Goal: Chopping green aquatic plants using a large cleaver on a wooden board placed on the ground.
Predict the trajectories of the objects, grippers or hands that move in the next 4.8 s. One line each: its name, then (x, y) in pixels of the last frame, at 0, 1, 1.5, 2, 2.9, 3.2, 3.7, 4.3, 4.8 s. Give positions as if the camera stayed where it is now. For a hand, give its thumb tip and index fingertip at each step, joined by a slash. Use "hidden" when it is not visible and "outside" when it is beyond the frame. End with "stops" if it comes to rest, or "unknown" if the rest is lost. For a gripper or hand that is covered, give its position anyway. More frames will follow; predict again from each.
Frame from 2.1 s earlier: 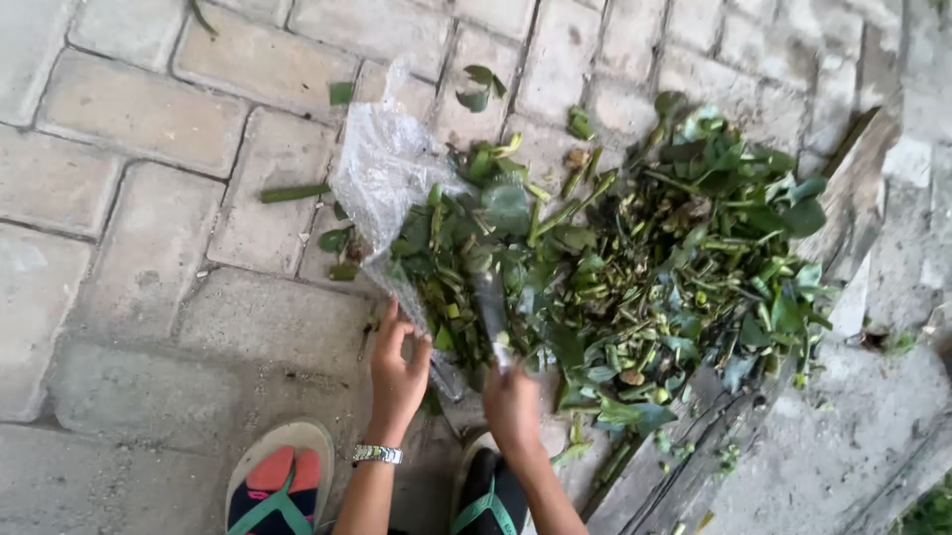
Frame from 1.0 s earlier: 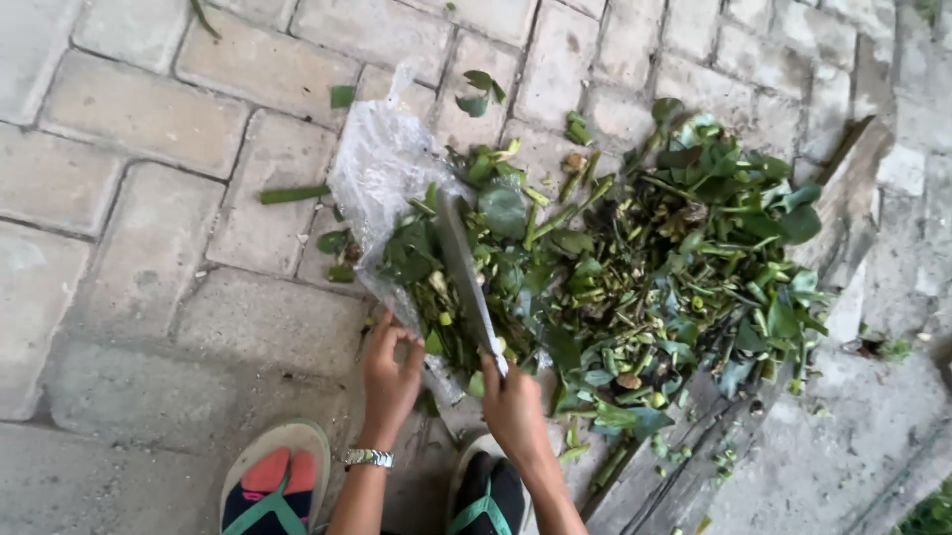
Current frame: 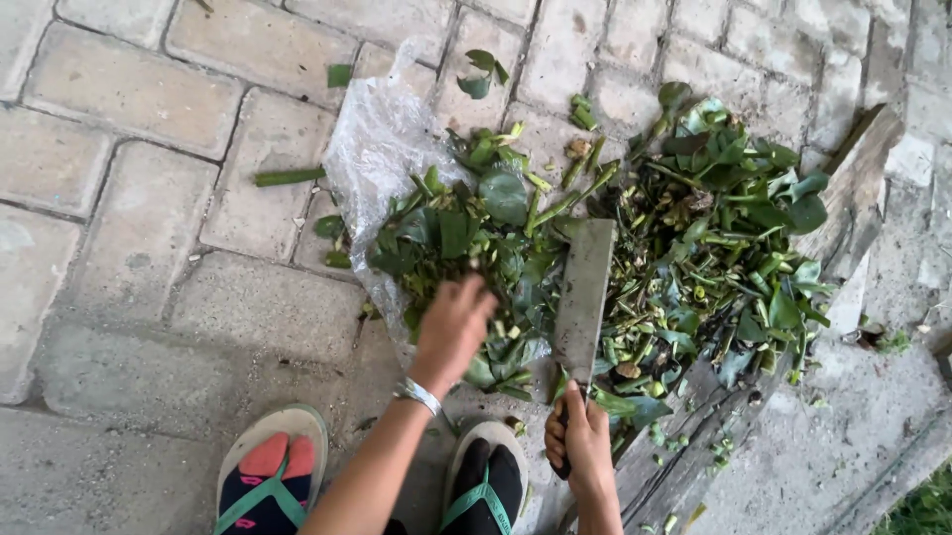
large steel cleaver: (582, 315) (488, 253) (462, 251) (455, 266) (438, 256) (419, 284) (478, 275) (536, 268) (505, 331)
left hand: (478, 316)/(487, 294) (355, 305)/(342, 282) (398, 290)/(412, 274) (296, 294)/(291, 280) (307, 306)/(294, 287) (309, 305)/(297, 287) (326, 306)/(317, 288) (353, 321)/(347, 296) (379, 310)/(374, 285)
right hand: (574, 384)/(564, 414) (486, 350)/(487, 362) (481, 355)/(481, 372) (473, 329)/(484, 352) (458, 326)/(466, 346) (448, 342)/(461, 359) (492, 346)/(501, 366) (524, 344)/(520, 368) (509, 397)/(514, 409)

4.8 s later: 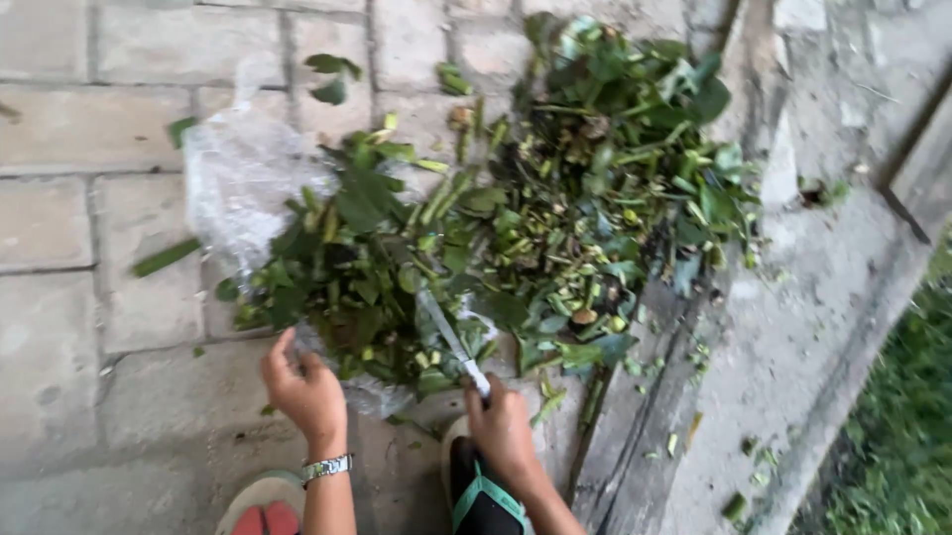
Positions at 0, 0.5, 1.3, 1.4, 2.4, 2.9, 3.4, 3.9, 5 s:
large steel cleaver: (443, 327) (658, 356) (582, 311) (579, 314) (488, 200) (438, 236) (421, 238) (370, 311) (394, 263)
clear plastic bag: (245, 193) (245, 193) (245, 193) (245, 193) (245, 193) (262, 181) stops
left hand: (305, 354)/(289, 332) (503, 259)/(495, 220) (571, 236)/(557, 217) (578, 233)/(565, 215) (294, 316)/(276, 286) (322, 370)/(303, 362) (320, 350)/(324, 352) (329, 355)/(328, 358) (335, 355)/(338, 356)
right hand: (467, 389)/(477, 398) (649, 413)/(623, 432) (583, 329)/(567, 354) (581, 332)/(565, 358) (510, 329)/(498, 347) (461, 344)/(470, 360) (443, 345)/(453, 354) (420, 357)/(432, 356) (425, 369)/(435, 388)

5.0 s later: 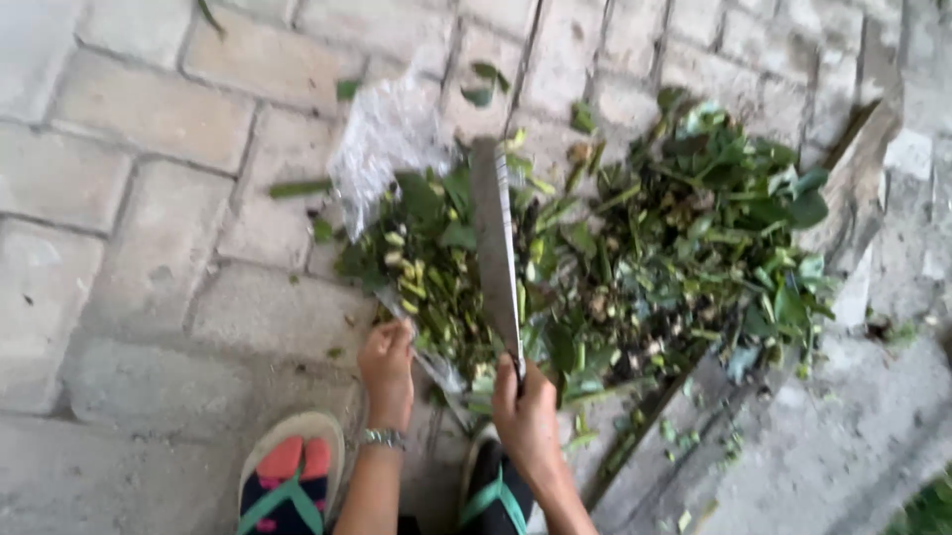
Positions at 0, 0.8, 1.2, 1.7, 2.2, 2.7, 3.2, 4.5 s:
large steel cleaver: (498, 260) (460, 287) (453, 271) (495, 243) (524, 239) (555, 230) (616, 332) (805, 331)
bunch of leafy green stalks: hidden hidden hidden hidden hidden (785, 253) (785, 253) (843, 252)
left hand: (405, 326)/(406, 328) (396, 328)/(397, 329) (392, 333)/(391, 334) (393, 334)/(393, 336) (392, 333)/(392, 334) (394, 328)/(393, 331) (355, 322)/(351, 320) (768, 240)/(744, 205)
right hand: (497, 363)/(496, 385) (474, 366)/(481, 381) (487, 353)/(496, 372) (507, 331)/(512, 353) (512, 334)/(513, 361) (537, 329)/(526, 352) (592, 411)/(591, 441) (803, 383)/(779, 390)

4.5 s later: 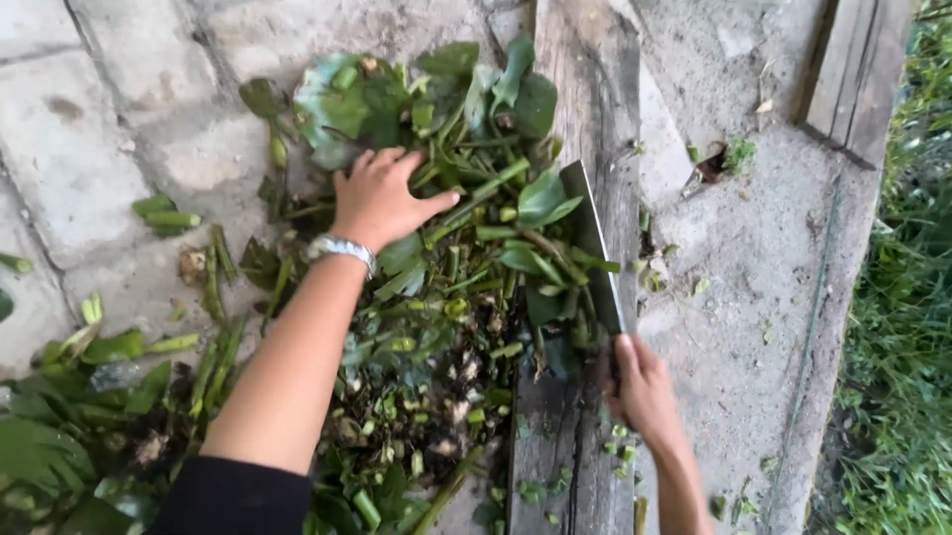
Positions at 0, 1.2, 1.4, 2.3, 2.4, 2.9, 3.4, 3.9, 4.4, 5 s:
large steel cleaver: (597, 265) outside outside (100, 534) (106, 500) (107, 504) outside outside outside outside
small heap of chopped green plants: (89, 446) (89, 446) (135, 508) outside outside outside outside outside outside outside
bunch of leafy green stalks: (498, 223) outside hidden hidden hidden hidden hidden hidden hidden hidden
left hand: (462, 205)/(422, 162) outside outside outside outside outside outside outside outside outside
right hand: (623, 339)/(606, 360) outside outside outside outside outside outside outside outside outside

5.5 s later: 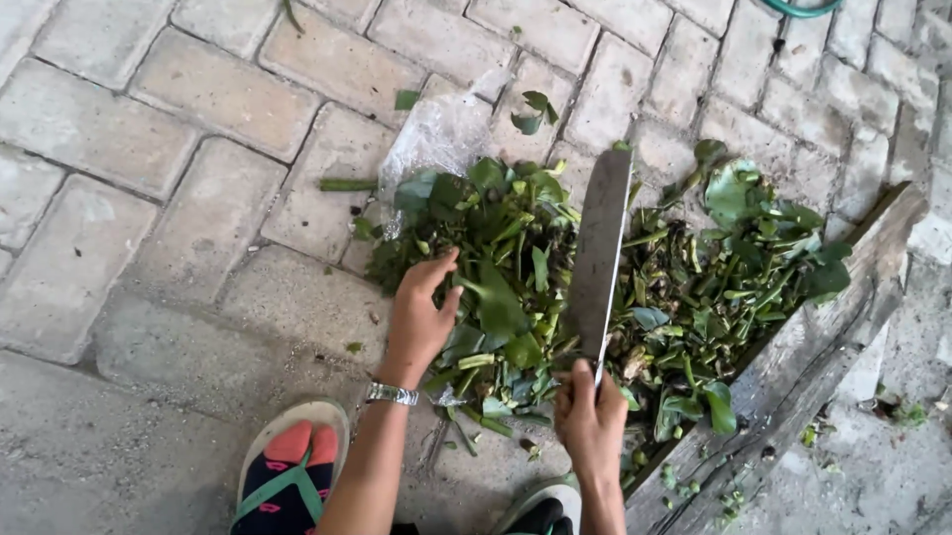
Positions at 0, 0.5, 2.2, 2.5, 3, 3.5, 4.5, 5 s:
large steel cleaver: (599, 265) (499, 288) (505, 300) (610, 252) (544, 313) (507, 315) (542, 301) (547, 253)
clear plastic bag: (437, 143) (437, 143) (440, 140) (443, 136) (443, 143) (441, 144) (444, 121) (412, 131)
left hand: (459, 288)/(455, 251) (369, 280)/(365, 266) (437, 324)/(435, 320) (449, 324)/(445, 327) (448, 323)/(445, 324) (446, 321)/(442, 324) (446, 308)/(440, 309) (379, 17)/outside
right hand: (581, 367)/(564, 389) (510, 370)/(520, 380) (521, 370)/(527, 388) (570, 364)/(559, 386) (538, 379)/(536, 395) (516, 381)/(523, 398) (544, 382)/(543, 413) (573, 345)/(560, 335)

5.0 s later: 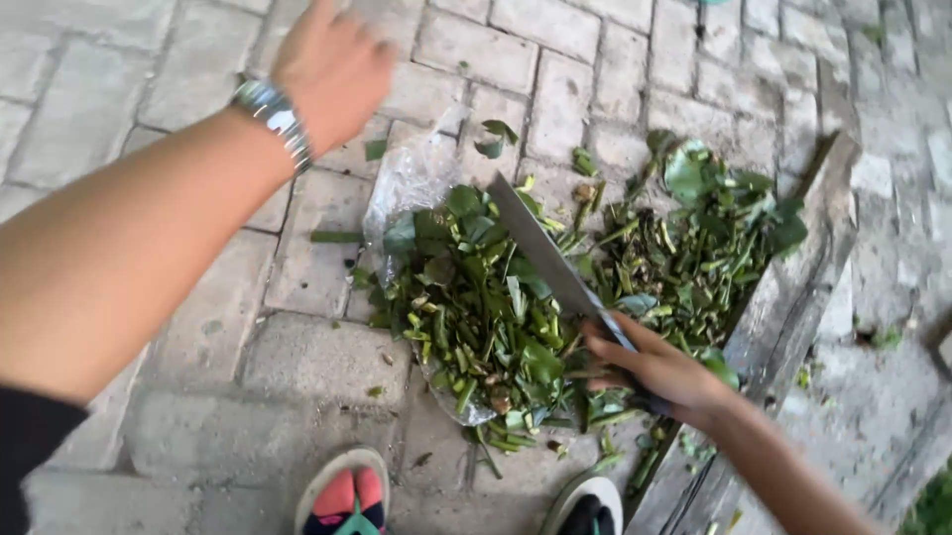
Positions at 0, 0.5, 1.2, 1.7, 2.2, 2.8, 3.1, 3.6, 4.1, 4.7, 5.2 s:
large steel cleaver: (553, 265) (578, 334) (613, 312) (493, 306) (496, 302) (508, 283) (472, 308) (500, 281) (523, 287) (485, 314) (489, 319)
clear plastic bag: (412, 181) (440, 160) (492, 209) (423, 208) (425, 180) stops
left hand: (369, 92)/(370, 71) (431, 210)/(407, 186) (478, 244)/(482, 220) (395, 216)/(396, 211) (300, 241)/(295, 227) (279, 293)/(280, 286) (285, 295)/(283, 288) (302, 295)/(302, 289) (421, 335)/(411, 301) (445, 334)/(439, 321) (410, 323)/(387, 298)
right hand: (596, 339)/(581, 334) (537, 414)/(541, 406) (596, 390)/(577, 388) (501, 367)/(504, 382) (508, 373)/(512, 387) (492, 380)/(494, 391) (480, 380)/(489, 387) (492, 371)/(495, 384) (508, 372)/(511, 378) (498, 376)/(505, 390) (497, 383)/(501, 398)

